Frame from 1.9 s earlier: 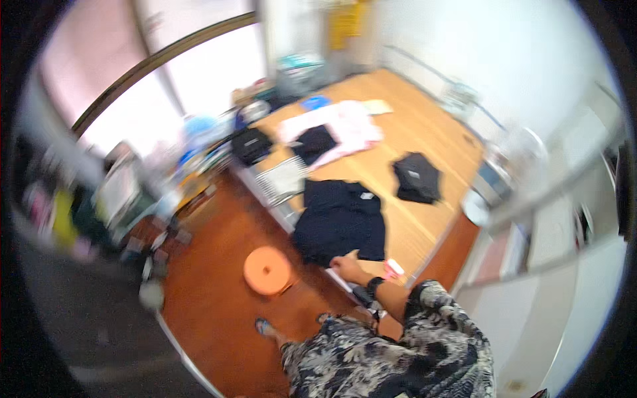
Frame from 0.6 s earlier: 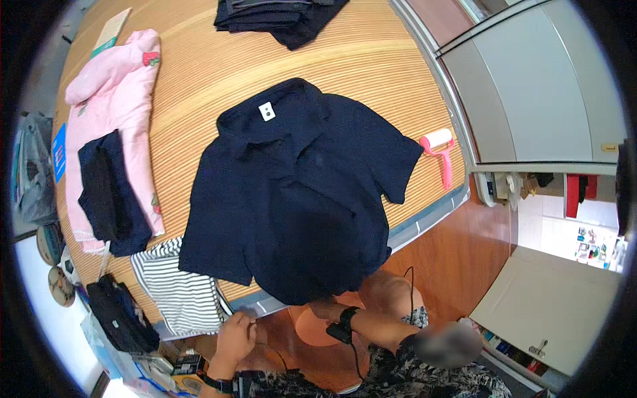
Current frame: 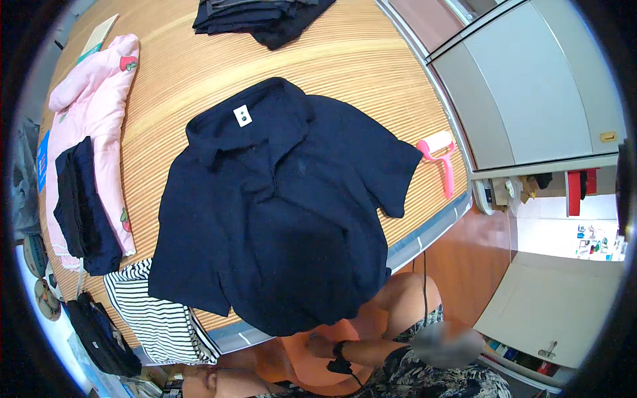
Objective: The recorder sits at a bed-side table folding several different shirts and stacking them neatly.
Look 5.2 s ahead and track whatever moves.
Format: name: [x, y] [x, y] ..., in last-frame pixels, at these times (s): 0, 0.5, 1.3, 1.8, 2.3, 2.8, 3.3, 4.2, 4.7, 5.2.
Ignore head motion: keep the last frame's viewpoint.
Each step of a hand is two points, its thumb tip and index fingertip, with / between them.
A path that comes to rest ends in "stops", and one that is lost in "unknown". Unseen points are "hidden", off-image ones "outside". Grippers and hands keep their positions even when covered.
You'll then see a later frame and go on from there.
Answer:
navy polo shirt: [284, 214] [284, 214] [284, 214] [284, 214] [284, 214] [284, 214] [284, 214] [297, 249] [292, 259] [293, 262]
orange plastic stool: [318, 356] [320, 340] stops
left hand: [214, 380]/[209, 374] [155, 388]/[154, 388] [96, 385]/[97, 384] unknown
right hand: [310, 351]/[305, 348] [296, 340]/[298, 334] [330, 335]/[327, 328] [360, 310]/[357, 301] [584, 213]/[581, 204] [602, 251]/[601, 242] [300, 239]/[310, 202] [302, 251]/[313, 244] [286, 265]/[299, 263] [286, 268]/[292, 264]

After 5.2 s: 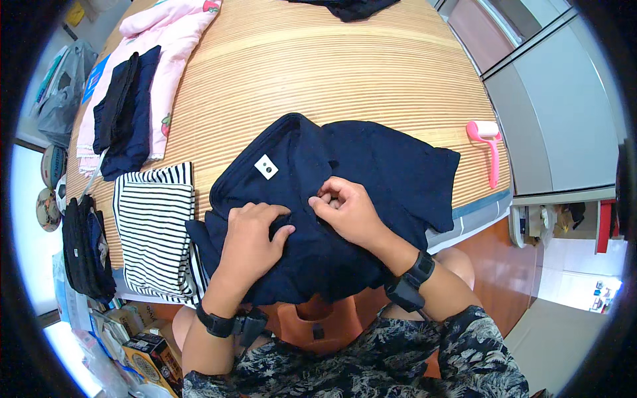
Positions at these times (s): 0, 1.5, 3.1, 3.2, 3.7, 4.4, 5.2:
left hand: [290, 224]/[286, 216] [292, 221]/[282, 203] [289, 216]/[286, 207] [288, 215]/[286, 206] [295, 214]/[293, 204] [295, 209]/[290, 198] [285, 212]/[280, 193]
right hand: [310, 200]/[317, 201] [303, 214]/[300, 206] [301, 219]/[310, 211] [300, 219]/[309, 212] [308, 211]/[312, 203] [304, 219]/[308, 211] [301, 215]/[307, 209]

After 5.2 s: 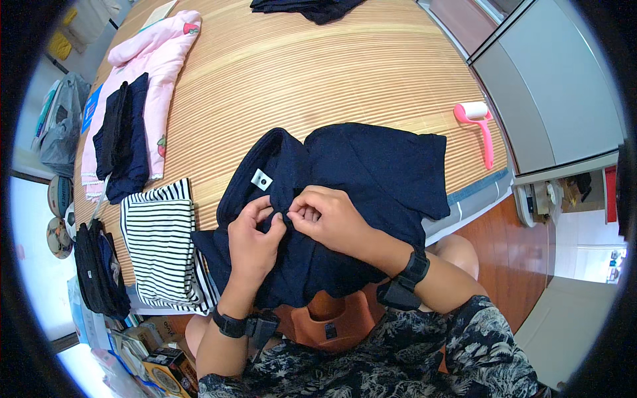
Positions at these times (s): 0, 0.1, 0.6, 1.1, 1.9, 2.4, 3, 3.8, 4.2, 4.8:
navy polo shirt: [318, 212] [319, 212] [319, 212] [321, 213] [311, 220] [309, 222] [309, 227] stops
left hand: [278, 216]/[273, 198] [280, 219]/[268, 199] [281, 218]/[272, 201] [286, 227]/[283, 203] [239, 240]/[250, 215] [238, 223]/[245, 211] [266, 218]/[262, 210] [275, 220]/[266, 210] [271, 217]/[267, 213] [269, 221]/[266, 215]
right hand: [292, 216]/[297, 211] [291, 219]/[296, 213] [287, 216]/[291, 220] [287, 203]/[290, 206] [304, 188]/[304, 194] [296, 198]/[298, 193] [294, 206]/[299, 198] [287, 219]/[285, 209] [284, 223]/[284, 213] [284, 224]/[280, 215]

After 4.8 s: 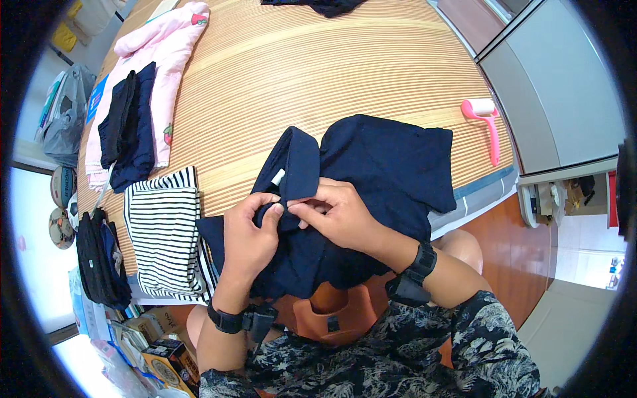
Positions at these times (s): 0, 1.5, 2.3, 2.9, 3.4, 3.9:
navy polo shirt: [320, 217] [326, 217] [337, 252] outside outside outside
left hand: [277, 208]/[274, 202] [285, 208]/[283, 194] [289, 289]/[278, 253] outside/[214, 387] unknown
right hand: [292, 212]/[288, 202] [293, 203]/[291, 206] [346, 241]/[358, 216] [523, 338]/[543, 286] [560, 330]/[614, 216] unknown

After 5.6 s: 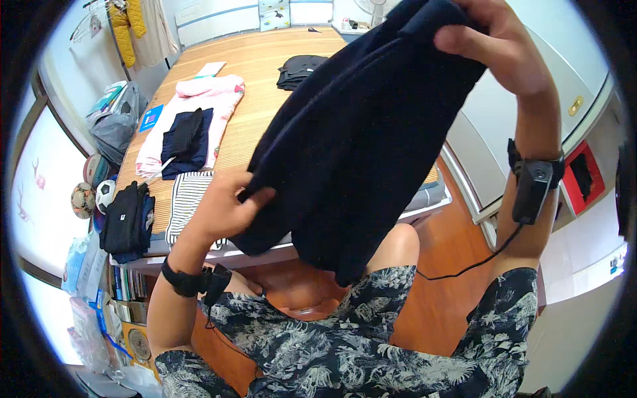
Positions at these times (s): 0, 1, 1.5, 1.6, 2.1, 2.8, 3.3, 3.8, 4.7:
navy polo shirt: [353, 144] [342, 132] [352, 129] [334, 128] [303, 36] [291, 186] [292, 186] [322, 209] [296, 181]
left hand: [268, 192]/[264, 184] [182, 161]/[170, 154] [187, 134]/[193, 95] [189, 98]/[192, 89] [160, 72]/[159, 68] [236, 245]/[237, 242] [232, 242]/[233, 238] [200, 245]/[195, 240] [217, 168]/[214, 166]
right hand: [432, 47]/[418, 29] [524, 8]/outside outside outside [428, 19]/[430, 12] [341, 257]/[335, 248] [351, 259]/[342, 248] [457, 192]/[466, 161] [305, 133]/[307, 118]

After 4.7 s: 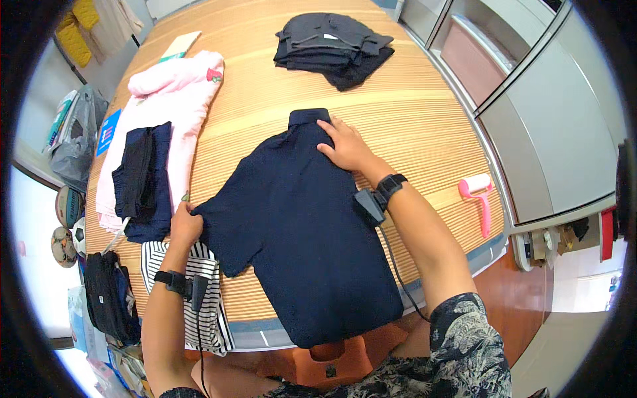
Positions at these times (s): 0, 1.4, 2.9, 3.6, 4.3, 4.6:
left hand: [194, 216]/[190, 209] [249, 191]/[247, 165] [275, 256]/[264, 253] [262, 231]/[250, 234] [239, 207]/[233, 213] [258, 240]/[237, 228]
right hand: [320, 149]/[322, 122] [316, 152]/[311, 128] [362, 228]/[376, 206] [378, 269]/[382, 259] [375, 272]/[377, 262] [375, 271]/[376, 262]

